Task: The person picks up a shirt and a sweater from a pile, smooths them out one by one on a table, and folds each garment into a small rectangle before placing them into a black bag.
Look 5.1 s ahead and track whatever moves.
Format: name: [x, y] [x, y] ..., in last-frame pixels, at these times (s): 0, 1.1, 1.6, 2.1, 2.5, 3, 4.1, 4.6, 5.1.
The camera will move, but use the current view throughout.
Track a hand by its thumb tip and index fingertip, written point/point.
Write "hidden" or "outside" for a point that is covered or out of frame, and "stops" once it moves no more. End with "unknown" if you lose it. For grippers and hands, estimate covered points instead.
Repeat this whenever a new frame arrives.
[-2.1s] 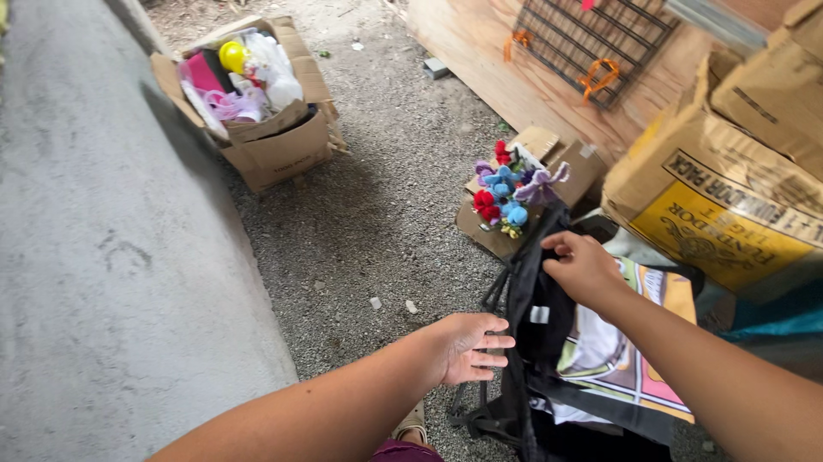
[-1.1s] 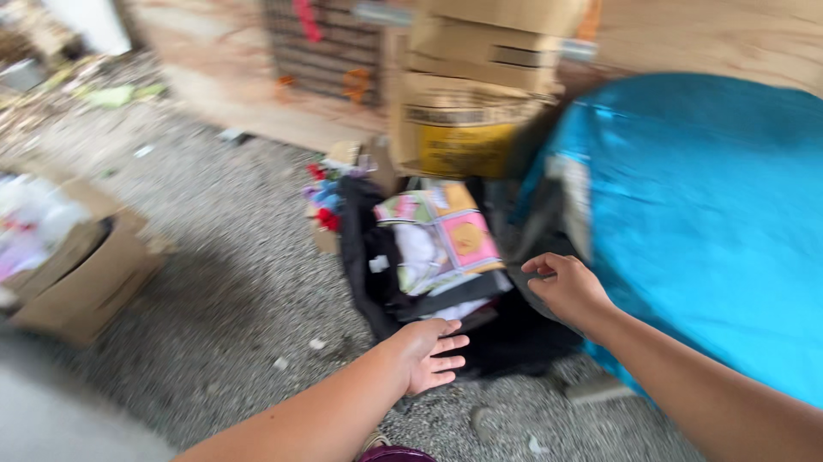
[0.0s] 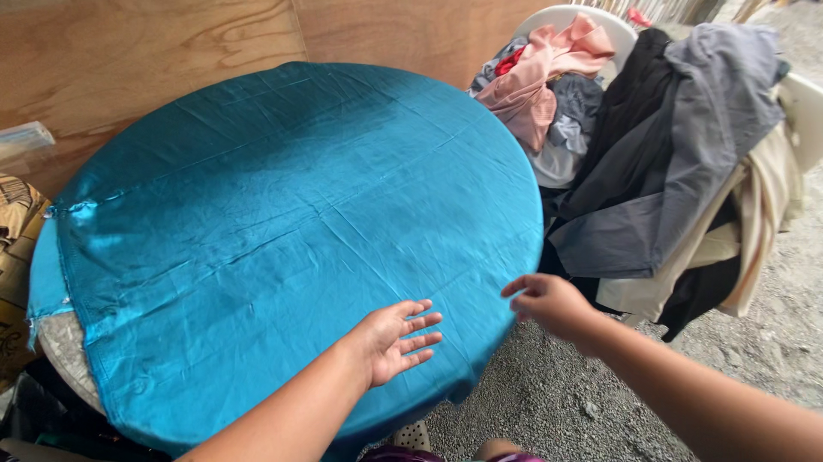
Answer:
pink waffle-knit shirt: [540, 74] [530, 86] [477, 68] [405, 217] [399, 217] [343, 227] [394, 225] [418, 217] [422, 215]
left hand: [416, 308]/[428, 309] [493, 175]/[489, 188] [465, 208]/[460, 218] [399, 333]/[395, 339] [371, 277]/[419, 290] [212, 313]/[210, 305] [441, 168]/[436, 183] [427, 138]/[422, 150] [408, 215]/[336, 223]
right hand: [515, 307]/[504, 300] [516, 93]/[513, 99] [409, 84]/[400, 97] [436, 204]/[435, 210] [418, 237]/[419, 247] [447, 177]/[441, 176] [449, 181]/[435, 180] [434, 201]/[395, 172] [431, 79]/[413, 121]

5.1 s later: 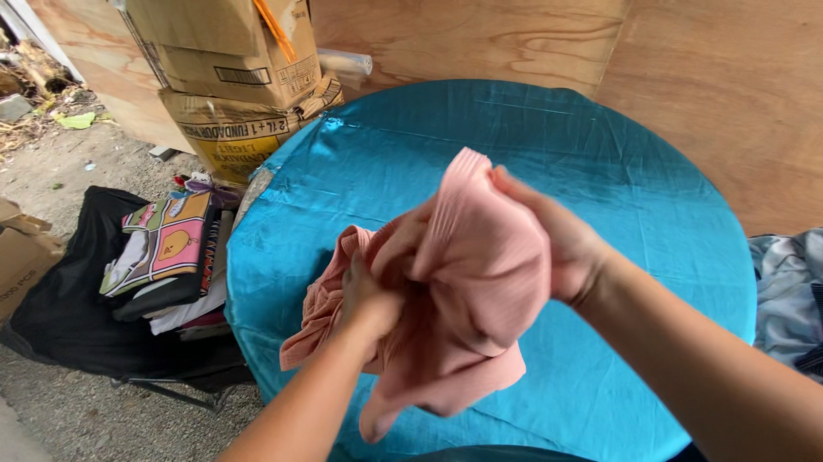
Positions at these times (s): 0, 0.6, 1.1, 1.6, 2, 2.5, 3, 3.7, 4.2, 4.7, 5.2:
pink waffle-knit shirt: [437, 295] [442, 324] [428, 322] [409, 347] [481, 333] [449, 336] [446, 290] [448, 313] [448, 323] [468, 275] [446, 325]
left hand: [427, 284]/[369, 239] [409, 252]/[437, 252] [409, 269]/[397, 254] [425, 284]/[422, 300] [408, 209]/[431, 224] [456, 267]/[443, 233] [357, 106]/[395, 100] [500, 289]/[480, 254] [497, 272]/[494, 240] [433, 201]/[408, 135] [451, 361]/[481, 323]
right hand: [498, 165]/[447, 198] [497, 302]/[484, 290] [474, 316]/[476, 273] [455, 349]/[449, 344] [438, 265]/[431, 281] [460, 166]/[433, 197] [434, 315]/[431, 330] [503, 120]/[477, 142] [495, 133]/[465, 157] [648, 182]/[635, 178] [530, 314]/[532, 296]

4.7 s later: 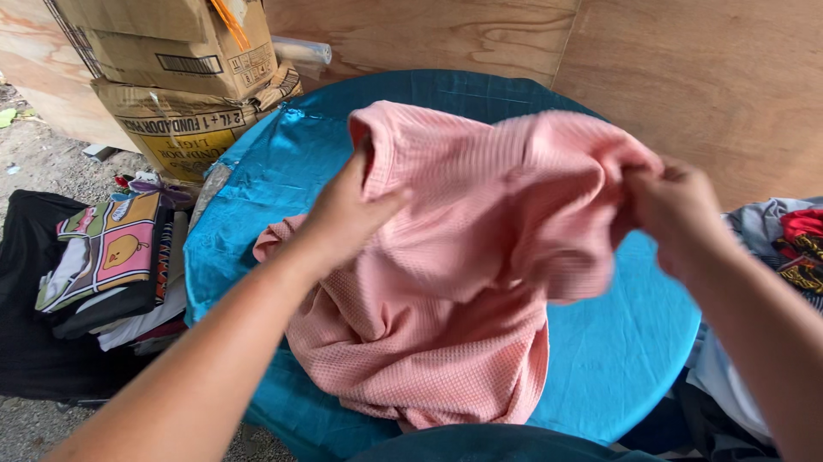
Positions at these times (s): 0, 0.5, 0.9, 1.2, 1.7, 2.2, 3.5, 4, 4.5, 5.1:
pink waffle-knit shirt: [450, 263] [430, 314] [428, 326] [426, 320] [412, 319] [412, 319] [386, 278] [358, 287] [400, 262] [401, 366]
left hand: [420, 185]/[392, 118] [440, 348]/[466, 310] [396, 319]/[368, 291] [416, 315]/[394, 299] [275, 285]/[220, 265] [336, 269]/[329, 260] [291, 308]/[273, 286] [206, 241]/[228, 245] [238, 311]/[237, 309] [408, 328]/[400, 286]
right hand: [621, 168]/[609, 164] [513, 299]/[513, 282] [458, 279]/[465, 272] [460, 254]/[456, 262] [516, 288]/[520, 301] [534, 257]/[527, 263] [529, 181]/[510, 194] [497, 206]/[492, 221] [574, 120]/[547, 123] [474, 371]/[467, 383]

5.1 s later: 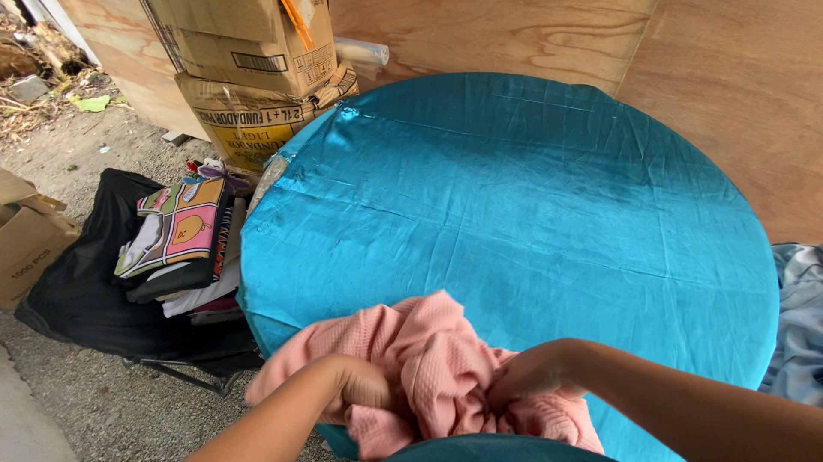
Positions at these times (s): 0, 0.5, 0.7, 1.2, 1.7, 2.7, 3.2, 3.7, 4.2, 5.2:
pink waffle-knit shirt: [431, 372] [436, 63] [463, 165] [473, 250] [473, 270] [458, 24] [471, 252] [473, 303] [487, 284] [495, 278]
left hand: [439, 334]/[434, 291] [280, 56]/outside [271, 234]/[298, 212] [335, 320]/[319, 327] [325, 318]/[326, 323] [253, 33]/[234, 13] [284, 342]/[270, 331] [355, 320]/[337, 285] [447, 343]/[429, 269] [451, 340]/[433, 267]
right hand: [505, 385]/[497, 396] outside [738, 156]/[751, 147] [656, 312]/[672, 329] [653, 308]/[638, 339] [762, 90]/[766, 107] [701, 343]/[712, 358] [684, 321]/[680, 324] [628, 205]/[618, 218] [658, 239]/[690, 229]

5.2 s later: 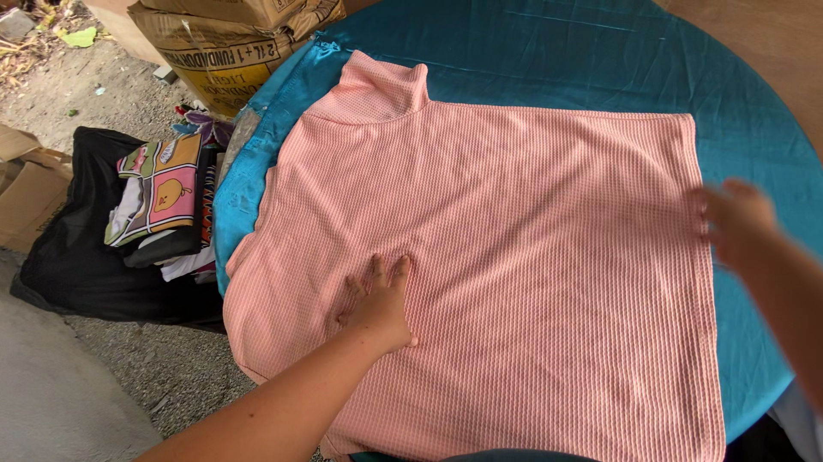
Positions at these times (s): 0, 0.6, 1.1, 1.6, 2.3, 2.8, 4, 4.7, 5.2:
pink waffle-knit shirt: [476, 269] [448, 310] [441, 293] [430, 287] [468, 138] [491, 145] [480, 207] [473, 238] [484, 263]
left hand: [419, 343]/[404, 255] [385, 388]/[379, 341] [307, 198]/[261, 174] [314, 160]/[304, 163] [308, 206]/[281, 200] [314, 245]/[296, 179] [270, 257]/[254, 248] [216, 309]/[217, 308] [230, 323]/[220, 317]
right hand: [692, 212]/[739, 198] [695, 389]/[716, 397] [624, 253]/[645, 276] [674, 212]/[674, 209] [694, 220]/[718, 239] [762, 250]/[767, 253] [758, 247]/[789, 272] [791, 347]/[794, 351] [816, 399]/outside

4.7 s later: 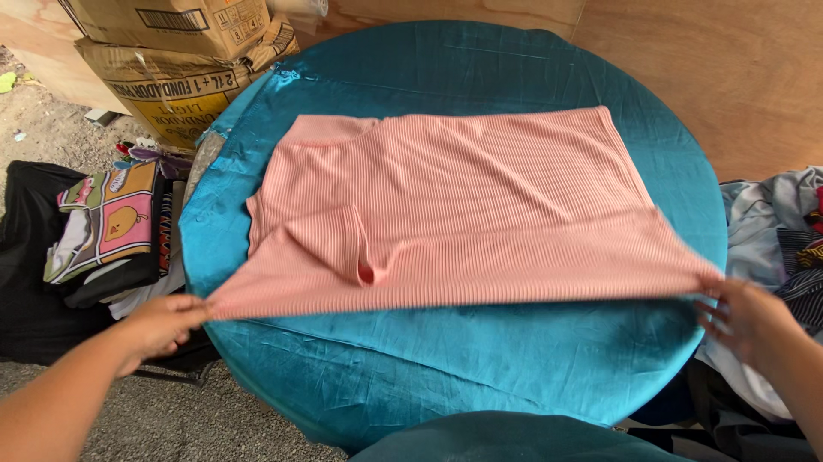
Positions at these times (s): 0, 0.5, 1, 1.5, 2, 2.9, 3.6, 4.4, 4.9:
pink waffle-knit shirt: [457, 218] [467, 240] [458, 242] [428, 241] [424, 230] [464, 232] [452, 239] [462, 247] [460, 263]
left hand: [216, 310]/[212, 313] [231, 322]/[216, 321] [293, 290]/[310, 296] [269, 279]/[305, 290] [252, 255]/[303, 281] [333, 255]/[308, 233] [318, 147]/[322, 171] [274, 202]/[263, 195] [296, 207]/[267, 219]
right hand: [701, 280]/[704, 285] [724, 319]/[731, 329] [402, 317]/[409, 283] [367, 201]/[392, 214] [357, 310]/[338, 278] [428, 289]/[420, 279] [614, 129]/[623, 107] [669, 195]/[673, 201] [658, 176]/[661, 203]

